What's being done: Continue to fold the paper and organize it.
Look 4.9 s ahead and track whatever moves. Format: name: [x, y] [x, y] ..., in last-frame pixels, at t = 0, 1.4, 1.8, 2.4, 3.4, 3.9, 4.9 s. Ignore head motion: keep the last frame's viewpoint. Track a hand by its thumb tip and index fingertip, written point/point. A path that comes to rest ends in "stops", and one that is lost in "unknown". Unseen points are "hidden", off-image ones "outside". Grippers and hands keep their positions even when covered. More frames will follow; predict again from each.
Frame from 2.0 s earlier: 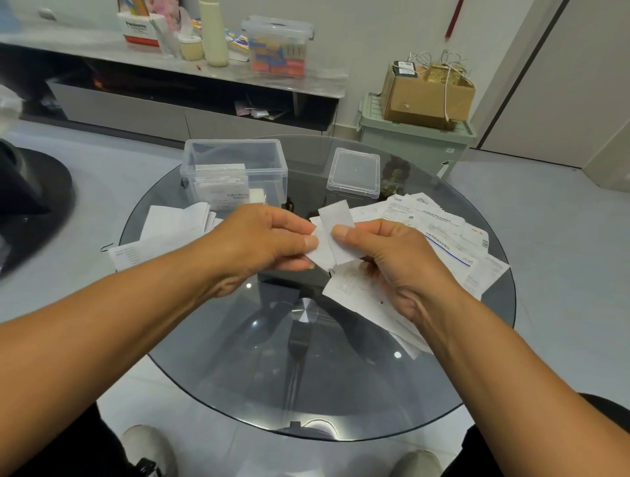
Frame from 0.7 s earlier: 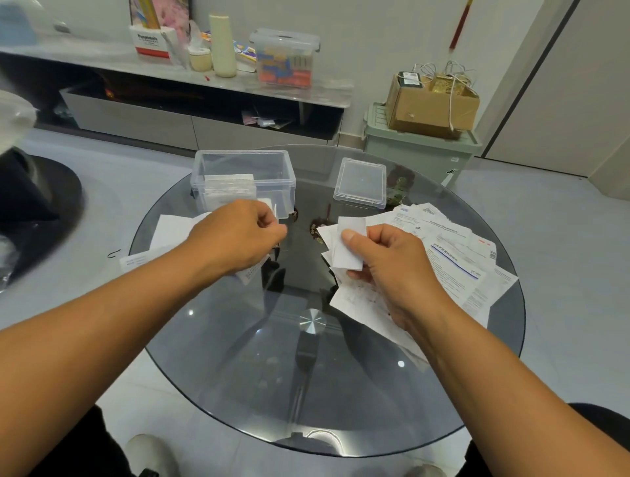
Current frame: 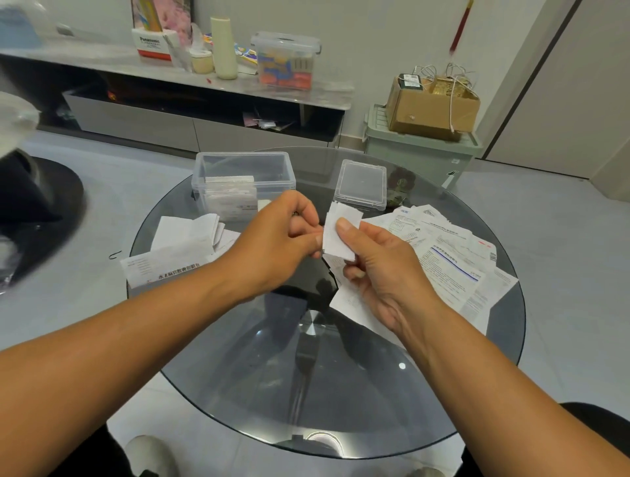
stack of folded white slips: [341, 231] [332, 247] [329, 241] [303, 258] [308, 255] [322, 245] [315, 254]
small folded printed slip: [323, 239] [310, 249] hidden hidden hidden hidden hidden
folded receipt with bold print: [164, 266] [164, 266] [164, 266] [166, 270] [266, 271] [278, 235] [271, 242]
left hand: [323, 236]/[315, 226] [316, 259]/[307, 245] [316, 244]/[318, 240] [215, 262]/[199, 224] [286, 242]/[285, 230] [296, 258]/[294, 199] [283, 230]/[296, 231]
right hand: [336, 225]/[337, 228] [328, 227]/[324, 234] [325, 234]/[331, 208] [306, 260]/[300, 250] [292, 245]/[298, 244] [308, 233]/[306, 235] [300, 240]/[296, 240]

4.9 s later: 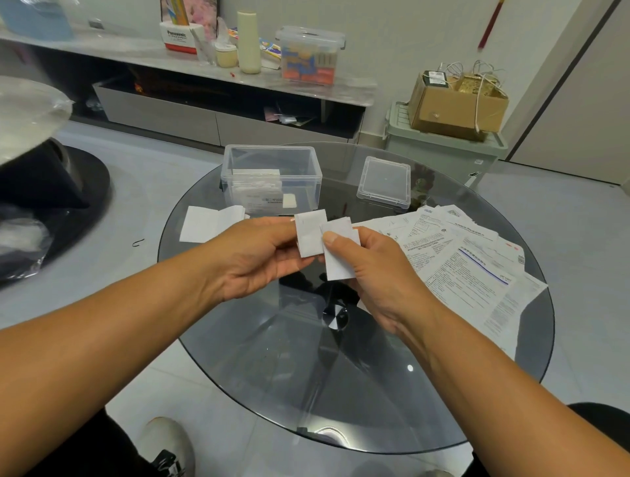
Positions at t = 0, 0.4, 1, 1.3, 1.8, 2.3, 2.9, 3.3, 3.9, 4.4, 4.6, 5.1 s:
stack of folded white slips: [341, 249] [350, 239] [334, 242] [322, 256] [337, 244] [332, 248] [328, 252] [341, 243] [337, 234] [322, 246] [323, 243] [342, 218]
folded white paper: [211, 223] [211, 223] [211, 223] [232, 224] [258, 225] [318, 248] hidden hidden hidden hidden hidden hidden
small folded white slip: [253, 230] [253, 230] [253, 230] [253, 230] [253, 230] [253, 230] [256, 230] [281, 229] hidden hidden hidden hidden
left hand: [310, 224]/[322, 226] [317, 245]/[317, 237] [313, 251]/[324, 244] [262, 241]/[238, 206] [256, 228]/[253, 213] [324, 263]/[321, 251] [258, 237]/[238, 220] [276, 230]/[265, 230] [334, 236]/[341, 244] [317, 252]/[329, 244] [315, 254]/[325, 244] [270, 187]/[270, 140]
right hand: [327, 234]/[322, 234] [344, 220]/[333, 227] [330, 228]/[337, 233] [323, 256]/[334, 260] [336, 225]/[337, 242] [330, 227]/[334, 233] [320, 252]/[335, 256] [336, 219]/[338, 235] [341, 214]/[343, 206] [320, 248]/[318, 234] [326, 250]/[316, 239] [347, 222]/[341, 222]

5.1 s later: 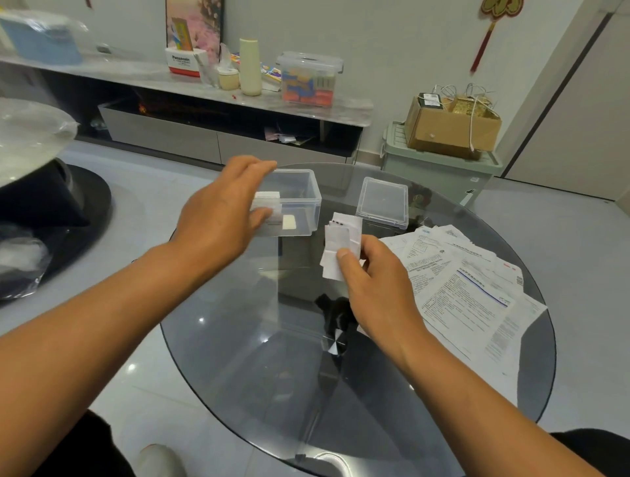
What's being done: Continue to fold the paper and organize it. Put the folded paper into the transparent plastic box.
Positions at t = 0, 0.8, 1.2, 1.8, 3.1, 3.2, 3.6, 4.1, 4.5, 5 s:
stack of folded white slips: [342, 246] [360, 197] [314, 209] [270, 246] [268, 206] stops
transparent plastic box: [277, 202] [293, 256] [294, 252] [277, 259] [277, 217] stops
printed sheet with blue stripe: [467, 308] [467, 308] [467, 308] hidden hidden hidden [552, 345] [471, 306] [407, 319] [423, 319]
left hand: [270, 211]/[271, 165] [291, 297]/[307, 234] [293, 298]/[286, 261] [272, 273]/[268, 235] [384, 313]/[406, 262] [398, 317]/[411, 265] [368, 275]/[370, 240] [387, 307]/[409, 267] [377, 324]/[394, 312] [392, 329]/[369, 330]
right hand: [346, 245]/[340, 245] [371, 196]/[365, 204] [330, 211]/[330, 212] [286, 237]/[283, 245] [419, 277]/[407, 266] [413, 286]/[411, 263] [429, 328]/[440, 265] [410, 323]/[388, 277] [386, 338]/[385, 281] [419, 323]/[428, 288]

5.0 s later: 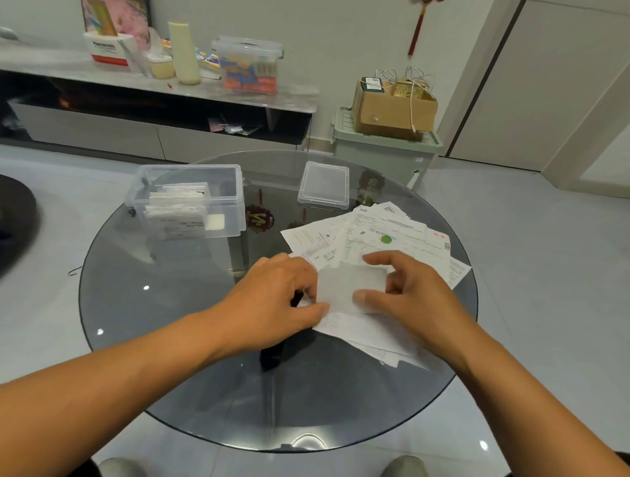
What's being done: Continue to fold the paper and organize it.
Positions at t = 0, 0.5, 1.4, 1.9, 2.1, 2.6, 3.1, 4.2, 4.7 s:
printed sheet with blue stripe: [350, 289] [342, 290] [335, 285] [238, 262] [237, 260] [235, 255] stops
thin printed receipt: hidden hidden [353, 315] [353, 315] [358, 300] [328, 314] [342, 277] [339, 271] [349, 267]
left hand: [330, 303]/[306, 307] [334, 299]/[333, 282] [328, 277]/[331, 262] [235, 245]/[243, 236] [279, 248]/[291, 234] [323, 323]/[330, 310] [325, 294]/[319, 228] [321, 274]/[329, 254] [335, 274]/[328, 273]
right hand: [354, 295]/[362, 261] [352, 268]/[374, 290] [347, 284]/[351, 283] [341, 349]/[338, 278] [349, 320]/[349, 300] [338, 343]/[330, 315] [344, 296]/[365, 255] [350, 275]/[377, 261] [362, 278]/[356, 254]

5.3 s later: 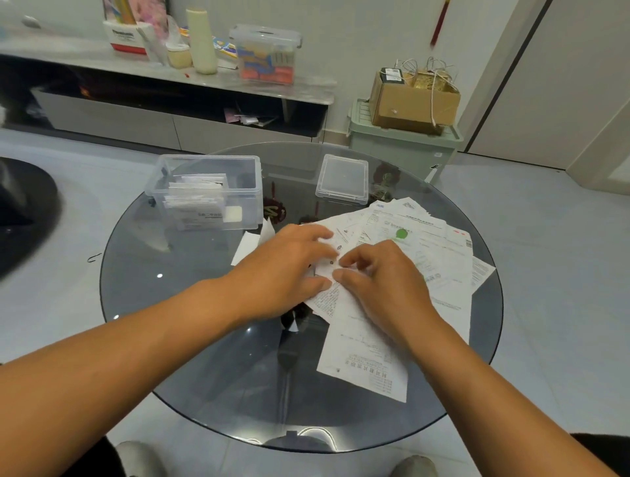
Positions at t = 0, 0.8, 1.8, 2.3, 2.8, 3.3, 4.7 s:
thin printed receipt: [330, 262] [315, 246] [239, 270] [250, 260] [262, 249] stops
long receipt with patterned border: [365, 346] [365, 346] [365, 346] [368, 334] [379, 332] [376, 329] [371, 287]
left hand: [331, 279]/[342, 251] [303, 260]/[302, 218] [252, 266]/[271, 251] [251, 270]/[282, 249] [337, 385]/[360, 301] [349, 406]/[359, 295] [368, 319]/[357, 281]
right hand: [333, 265]/[341, 262] [331, 241]/[323, 242] [272, 248]/[278, 249] [370, 265]/[359, 257] [373, 280]/[382, 245] [388, 310]/[387, 254] [390, 281]/[410, 298]

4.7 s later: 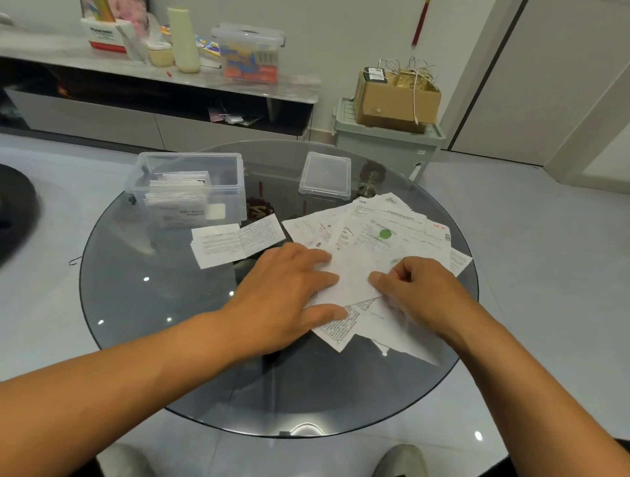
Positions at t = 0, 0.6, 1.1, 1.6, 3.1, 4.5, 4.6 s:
long receipt with patterned border: [349, 277] [336, 278] [336, 277] [336, 287] [236, 251] stops
receipt with dense text: [341, 323] [341, 323] [341, 323] [341, 323] [324, 301] [292, 294] [284, 293]
left hand: [349, 309]/[339, 274] [339, 311]/[338, 250] [329, 269]/[309, 291] [334, 300]/[333, 279] [333, 368]/[336, 291] [287, 319]/[298, 249] [280, 322]/[297, 236]
right hand: [371, 273]/[390, 289] [353, 291]/[333, 278] [337, 276]/[349, 291] [345, 283]/[355, 279] [340, 310]/[330, 277] [322, 263]/[318, 233] [311, 279]/[292, 263]

